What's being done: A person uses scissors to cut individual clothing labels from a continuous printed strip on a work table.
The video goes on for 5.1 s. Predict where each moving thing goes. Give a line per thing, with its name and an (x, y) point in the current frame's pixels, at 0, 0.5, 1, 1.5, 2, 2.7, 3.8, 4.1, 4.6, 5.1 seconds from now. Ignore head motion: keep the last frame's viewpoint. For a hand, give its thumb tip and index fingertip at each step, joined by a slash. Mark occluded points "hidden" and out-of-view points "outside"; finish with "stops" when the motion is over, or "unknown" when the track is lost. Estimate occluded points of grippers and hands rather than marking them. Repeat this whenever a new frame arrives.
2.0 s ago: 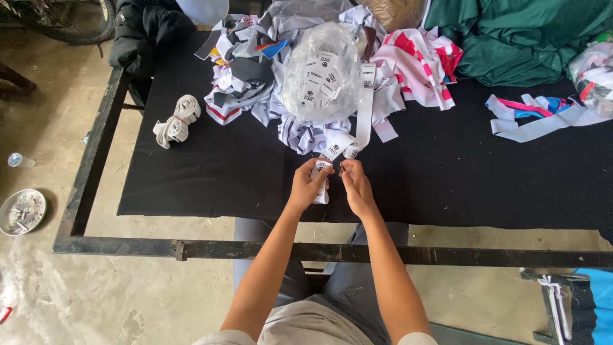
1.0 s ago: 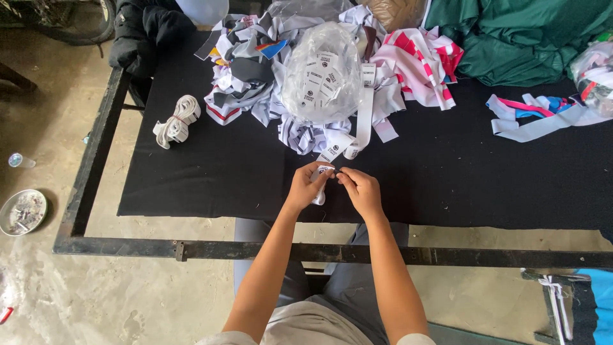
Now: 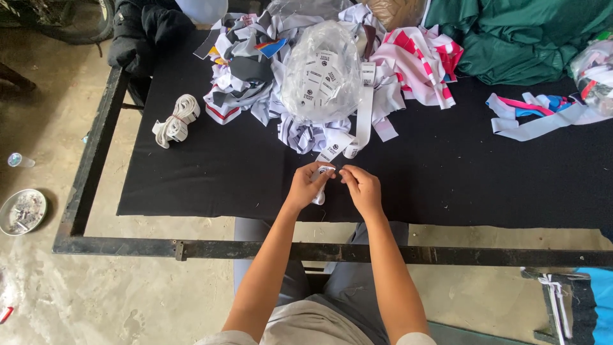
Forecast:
white printed label strip: (349, 147) (349, 145) (348, 146) (346, 147) (348, 145) (351, 163) (371, 163) (362, 161) stops
small thread snip scissors: (342, 177) (344, 179) (347, 179) (353, 177) (354, 176) (373, 172) (336, 181) (347, 181) (357, 177) (357, 183)
left hand: (333, 171)/(336, 169) (331, 167)/(336, 162) (323, 162)/(329, 158) (310, 157)/(311, 149) (323, 162)/(320, 149) (281, 152)/(277, 159) (320, 157)/(325, 153) (329, 161)/(334, 156) (334, 172)/(334, 172) (334, 176)/(327, 153)
right hand: (342, 170)/(340, 168) (326, 185)/(332, 166) (324, 189)/(327, 172) (330, 182)/(333, 169) (337, 177)/(337, 172) (349, 169)/(354, 162) (328, 177)/(328, 156) (338, 173)/(340, 152) (342, 172)/(339, 157) (349, 166)/(344, 157)

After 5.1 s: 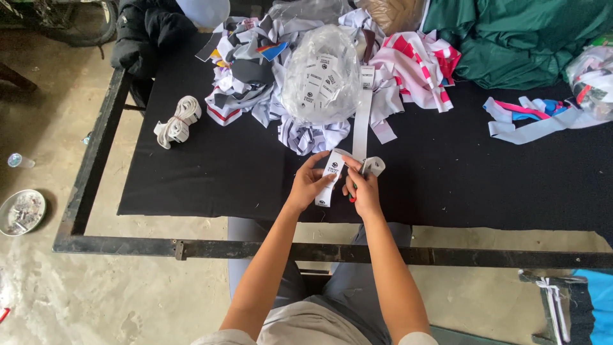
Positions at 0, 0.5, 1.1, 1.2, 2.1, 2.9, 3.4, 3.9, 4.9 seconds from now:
white printed label strip: (362, 161) (362, 155) (359, 145) stops
small thread snip scissors: (356, 184) (353, 165) hidden hidden hidden hidden hidden hidden hidden
left hand: (333, 177)/(327, 155) (325, 168)/(321, 149) (331, 178)/(330, 160) (334, 180)/(334, 162) (336, 182)/(337, 163) stops
right hand: (349, 167)/(343, 158) (351, 169)/(346, 159) (349, 166)/(349, 179) stops

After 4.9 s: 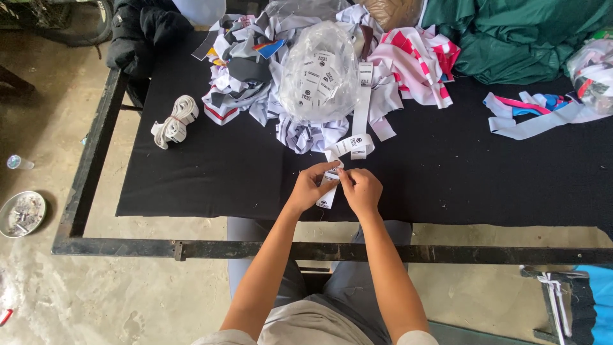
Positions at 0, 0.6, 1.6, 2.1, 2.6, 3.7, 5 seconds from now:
white printed label strip: (358, 145) (358, 144) (357, 144) (357, 144) (356, 144) (357, 144) (338, 150)
small thread snip scissors: hidden hidden (350, 170) (356, 168) (356, 166) (355, 165) (345, 115)
cut white clothing label: hidden hidden (327, 181) (334, 183) (334, 182) (330, 179) (328, 125)
left hand: (336, 184)/(337, 164) (336, 184)/(336, 164) (333, 176)/(329, 160) (340, 182)/(336, 166) (342, 183)/(339, 166) (333, 171)/(325, 156) (311, 161)/(307, 158)
right hand: (338, 170)/(346, 181) (338, 170)/(346, 182) (357, 163)/(344, 174) (341, 171)/(342, 171) (340, 173)/(348, 169) (342, 171)/(349, 167) (337, 118)/(345, 119)

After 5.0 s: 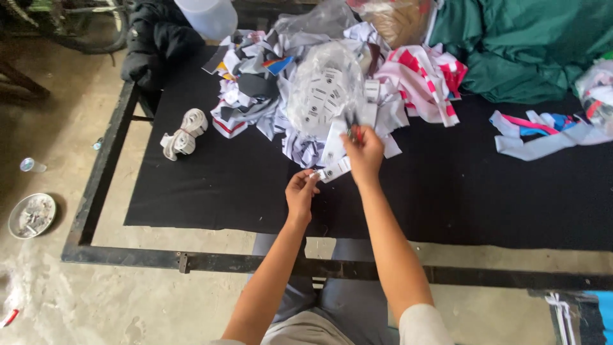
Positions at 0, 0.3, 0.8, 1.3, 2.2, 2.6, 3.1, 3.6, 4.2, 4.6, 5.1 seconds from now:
white printed label strip: (343, 166) (341, 166) (343, 164) (356, 161) (349, 162) (352, 160) (359, 160) (356, 163) (358, 166) (373, 177) (360, 181)
small thread snip scissors: (351, 132) (339, 80) (332, 90) (334, 115) (319, 118) (337, 115) (351, 195) (350, 200) (378, 191) (402, 196) (363, 196)
cut white clothing label: (334, 142) (322, 101) (319, 100) (322, 106) (316, 106) (321, 108) stops
left hand: (316, 176)/(312, 172) (321, 176)/(317, 172) (326, 177)/(322, 173) (327, 178)/(322, 174) (333, 180)/(328, 174) (329, 180)/(319, 168) (330, 181)/(319, 169) (336, 192)/(331, 173) (322, 195)/(322, 187) (325, 212)/(325, 210) (325, 185)/(330, 189)
right hand: (343, 135)/(351, 137) (332, 90)/(339, 89) (330, 98)/(338, 97) (342, 122)/(343, 121) (334, 128)/(330, 115) (332, 120)/(331, 102) (339, 191)/(341, 177) (336, 195)/(334, 180) (365, 185)/(358, 165) (398, 190)/(390, 169) (350, 201)/(338, 188)

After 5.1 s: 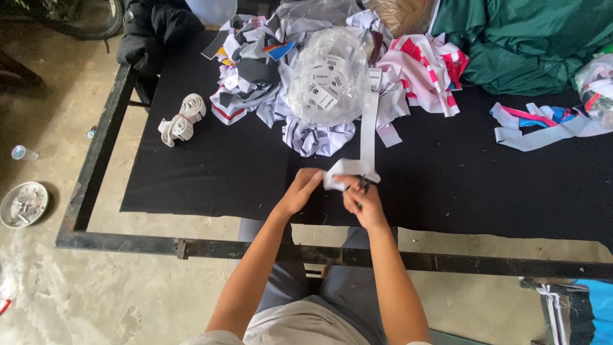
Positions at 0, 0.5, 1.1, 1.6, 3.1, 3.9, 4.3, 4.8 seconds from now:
white printed label strip: (360, 170) (335, 156) (328, 143) (322, 138) (355, 165) stops
small thread snip scissors: (363, 184) (342, 195) (343, 191) (346, 191) (376, 183) (336, 195) (339, 193) (349, 191)
left hand: (325, 174)/(329, 178) (316, 171)/(313, 162) (298, 161)/(296, 152) (286, 159)/(285, 152) (315, 174)/(314, 160) (328, 189)/(326, 160) (327, 190)/(326, 159) (327, 189)/(326, 165)
right hand: (350, 189)/(337, 177) (330, 202)/(320, 197) (329, 199)/(320, 189) (331, 198)/(322, 181) (364, 175)/(368, 168) (326, 191)/(325, 174) (331, 188)/(329, 175) (340, 184)/(341, 168)

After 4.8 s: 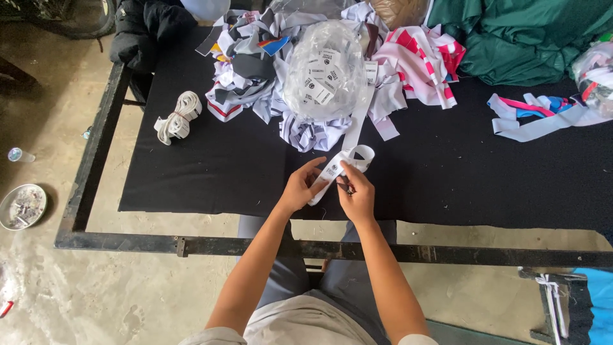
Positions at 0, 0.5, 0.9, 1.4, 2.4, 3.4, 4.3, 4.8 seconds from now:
small thread snip scissors: (348, 185) (360, 175) (357, 177) (360, 181) (379, 177) (377, 177) (346, 183) (348, 182)
left hand: (326, 183)/(325, 159) (327, 185)/(329, 168) (394, 344)/(408, 343) (341, 171)/(342, 138) (323, 162)/(322, 159) (318, 165)/(311, 151) (327, 170)/(327, 163) (330, 175)/(329, 164)
right hand: (339, 177)/(340, 161) (352, 170)/(358, 157) (349, 172)/(355, 158) (351, 173)/(358, 158) (366, 171)/(375, 154) (364, 171)/(372, 154) (330, 186)/(339, 158) (335, 182)/(341, 160)

